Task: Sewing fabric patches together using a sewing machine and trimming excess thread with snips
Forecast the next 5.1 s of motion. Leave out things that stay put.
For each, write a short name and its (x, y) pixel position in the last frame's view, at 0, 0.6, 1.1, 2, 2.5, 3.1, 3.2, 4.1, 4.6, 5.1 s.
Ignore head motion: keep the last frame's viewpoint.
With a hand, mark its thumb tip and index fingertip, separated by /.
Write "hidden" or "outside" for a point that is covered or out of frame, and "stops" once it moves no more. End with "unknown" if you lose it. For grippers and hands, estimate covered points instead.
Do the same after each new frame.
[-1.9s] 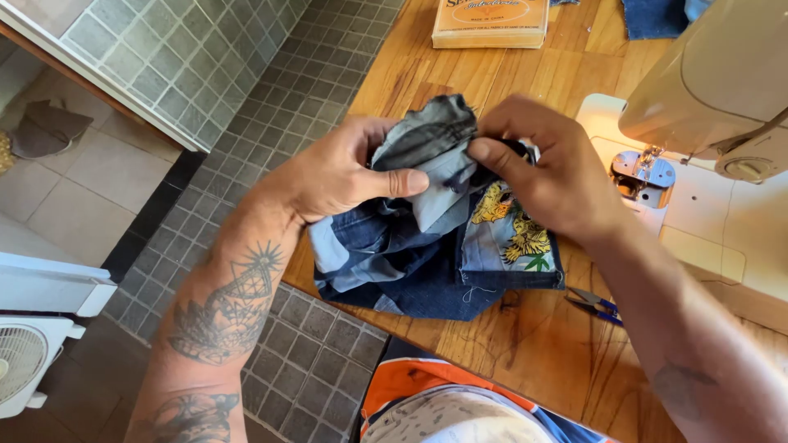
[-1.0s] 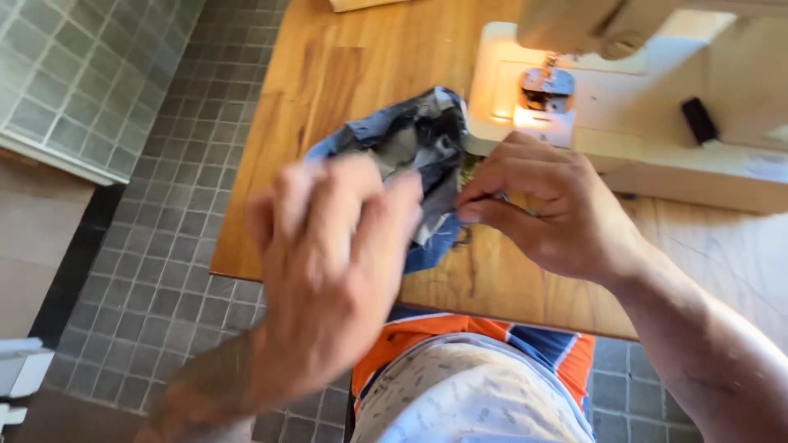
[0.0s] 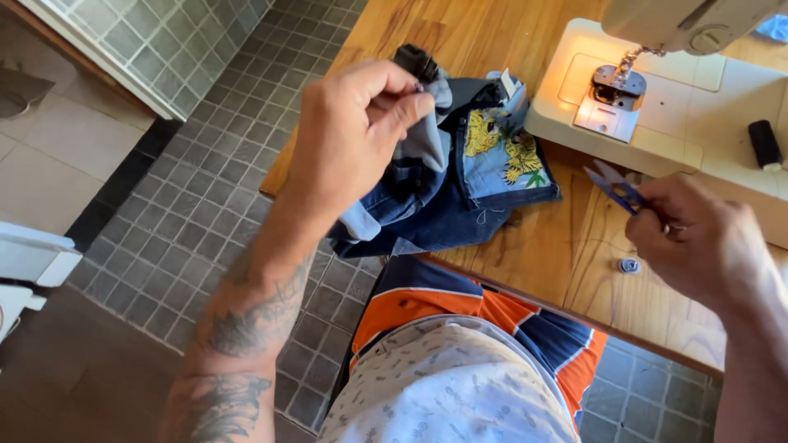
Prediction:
denim patchwork piece with tiger print: (443, 166) (424, 163) (413, 164) (423, 164) (425, 164) (426, 162) (428, 161) (445, 167) (445, 167) (427, 141)
blue thread snips: (622, 192) (472, 64) (461, 60) (478, 62) (483, 60) (491, 62) (488, 63) (541, 26) (629, 50) (548, 5)
left hand: (431, 102)/(419, 107) (422, 58)/(403, 63) (433, 57)/(416, 63) (448, 55)/(424, 69) (446, 55)/(421, 70) (452, 54)/(426, 66) (452, 53)/(428, 66) (468, 62)/(463, 73) (489, 129)/(493, 118) (426, 128)/(422, 111)
right hand: (647, 218)/(639, 202) (477, 87)/(480, 57) (469, 72)/(459, 42) (493, 72)/(488, 61) (499, 69)/(504, 60) (503, 71)/(505, 71) (502, 69)/(504, 69) (546, 36)/(561, 31) (559, 86)/(612, 80) (496, 85)/(532, 53)

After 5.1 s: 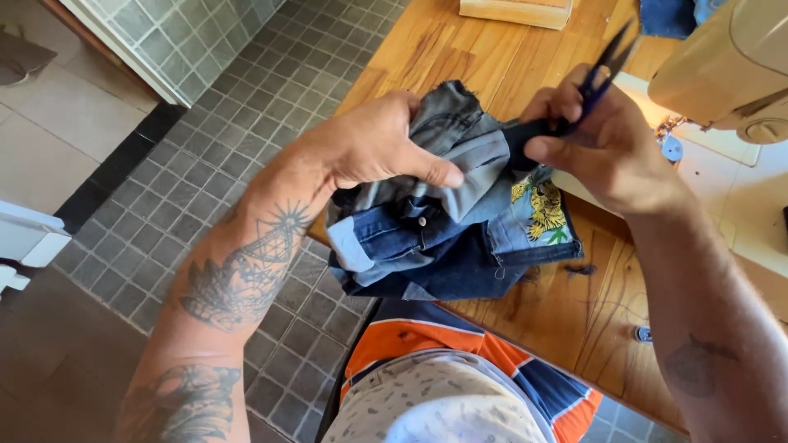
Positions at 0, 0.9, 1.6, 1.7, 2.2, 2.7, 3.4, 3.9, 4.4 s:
denim patchwork piece with tiger print: (456, 203) (465, 210) (468, 216) (475, 210) (471, 208) (456, 219) (457, 238) (466, 237) (468, 226)
blue thread snips: (600, 76) (651, 180) (606, 146) (599, 184) (596, 275) (547, 326) (649, 227) (618, 270) (578, 279)
left hand: (455, 185)/(451, 164) (477, 205)/(475, 213) (474, 241)/(467, 212) (465, 236)/(468, 193) (461, 293)/(459, 262) (386, 200)/(395, 211) (421, 240)/(412, 273) (441, 253)/(417, 291) (458, 250)/(429, 286)
right hand: (532, 149)/(576, 122) (534, 182)/(607, 188) (532, 182)/(581, 165) (519, 207)/(578, 203) (506, 283)/(567, 280) (504, 297)/(547, 311) (510, 215)/(590, 239) (490, 250)/(564, 266) (484, 246)/(551, 274)

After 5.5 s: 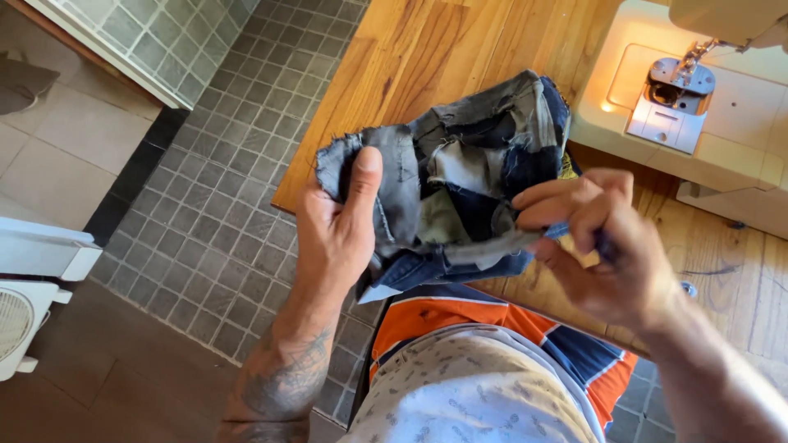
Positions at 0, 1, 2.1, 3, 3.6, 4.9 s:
denim patchwork piece with tiger print: (449, 185) (482, 197) (441, 192) (400, 134) (390, 145) (390, 145)
blue thread snips: (597, 240) (646, 258) outside outside stops
small metal bobbin: (688, 289) (688, 289) (688, 289) (744, 300) outside outside
left hand: (374, 162)/(359, 215) (483, 227)/(488, 198) (383, 150)/(377, 139) (423, 211)/(431, 154) (650, 266)/(593, 185) (421, 344)/(424, 340)
right hand: (530, 237)/(582, 250) (535, 223)/(620, 238) outside (733, 310)/(750, 300) (781, 314)/outside outside

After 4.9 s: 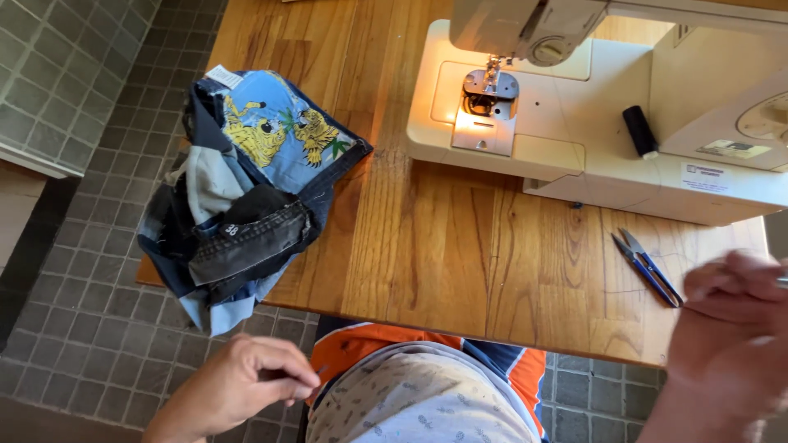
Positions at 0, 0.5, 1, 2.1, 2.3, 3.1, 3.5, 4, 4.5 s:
blue thread snips: (648, 267) (648, 267) (648, 267) (648, 267) (648, 267) (482, 266) (380, 222) (393, 218) (375, 230)
small metal bobbin: (782, 282) (385, 350) (572, 349) (556, 286) (545, 284) stops
strand of dark sewing thread: hidden hidden hidden hidden hidden hidden hidden (602, 145) (592, 262)
left hand: (316, 392)/(319, 387) outside (67, 126)/(63, 75) (451, 290)/(449, 266) (464, 291)/(470, 263) (446, 276)/(448, 268) (361, 255)/(360, 225) (421, 257)/(406, 225) (568, 239)/(592, 202)
right hand: (760, 290)/(768, 277) (390, 358)/(375, 327) (565, 367)/(565, 326) (552, 296)/(568, 281) (590, 286)/(609, 269) (571, 261)/(589, 235) (625, 125)/(612, 75) (599, 144)/(598, 158) (605, 269)/(598, 271)

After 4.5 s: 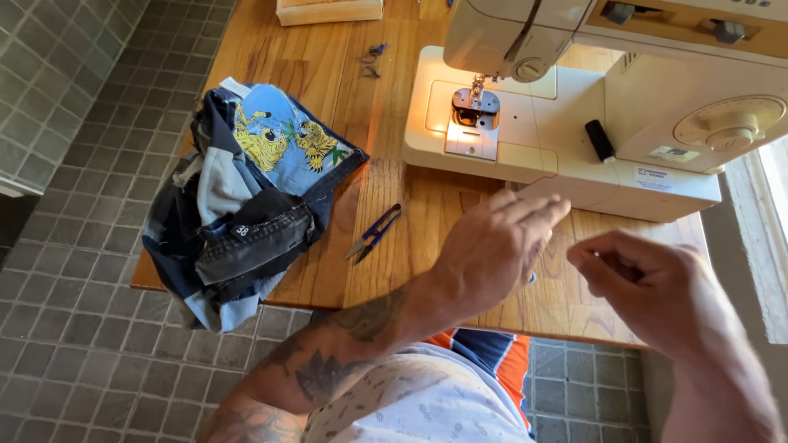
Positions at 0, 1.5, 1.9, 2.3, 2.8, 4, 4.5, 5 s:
strand of dark sewing thread: (569, 252) (565, 246) (575, 232) stops
left hand: (548, 232)/(566, 200) (482, 165)/(468, 170) (431, 129)/(417, 135) (504, 151)/(503, 141) (451, 85)/(436, 95) (428, 102)/(424, 113) (414, 81)/(407, 91) (460, 138)/(456, 139)
right hand: (580, 257)/(573, 260) (580, 249)/(576, 246) (602, 236)/(604, 235) (604, 234)/(606, 230) (599, 240)/(603, 234) stops

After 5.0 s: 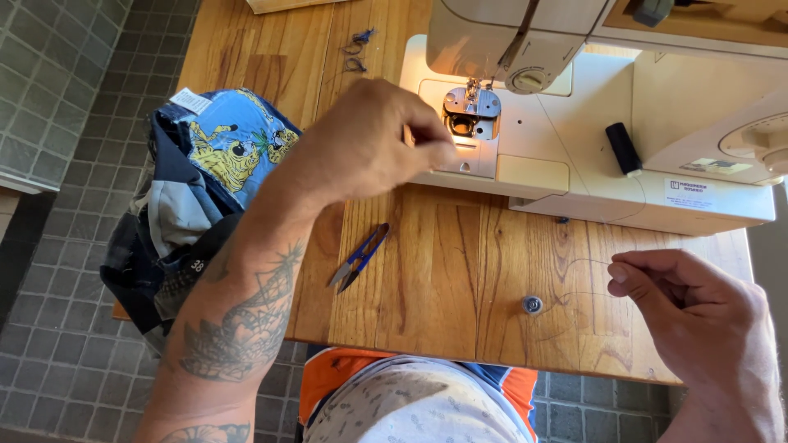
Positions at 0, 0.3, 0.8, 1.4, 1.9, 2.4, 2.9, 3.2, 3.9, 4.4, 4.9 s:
strand of dark sewing thread: (591, 260) (592, 261) (595, 261) (594, 262) (592, 261) (592, 262) (595, 261) (594, 260) (595, 263) (585, 257) (574, 246)
left hand: (452, 158)/(448, 157) (404, 99)/(399, 109) (422, 124)/(419, 125) (389, 103)/(384, 106) (410, 127)/(410, 130) (377, 89)/(374, 96) (370, 75)/(366, 83) (410, 128)/(407, 131) (386, 120)/(385, 125) (375, 106)/(371, 104) (416, 90)/(410, 87)
right hand: (619, 269)/(623, 257) (617, 269)/(621, 259) (620, 271)/(623, 260) (619, 272)/(622, 262) (621, 273)/(625, 261) (620, 275)/(626, 262) (623, 276)/(628, 265) (622, 275)/(629, 263) (633, 264)/(639, 248) (624, 251)/(632, 245) (611, 212)/(610, 219)

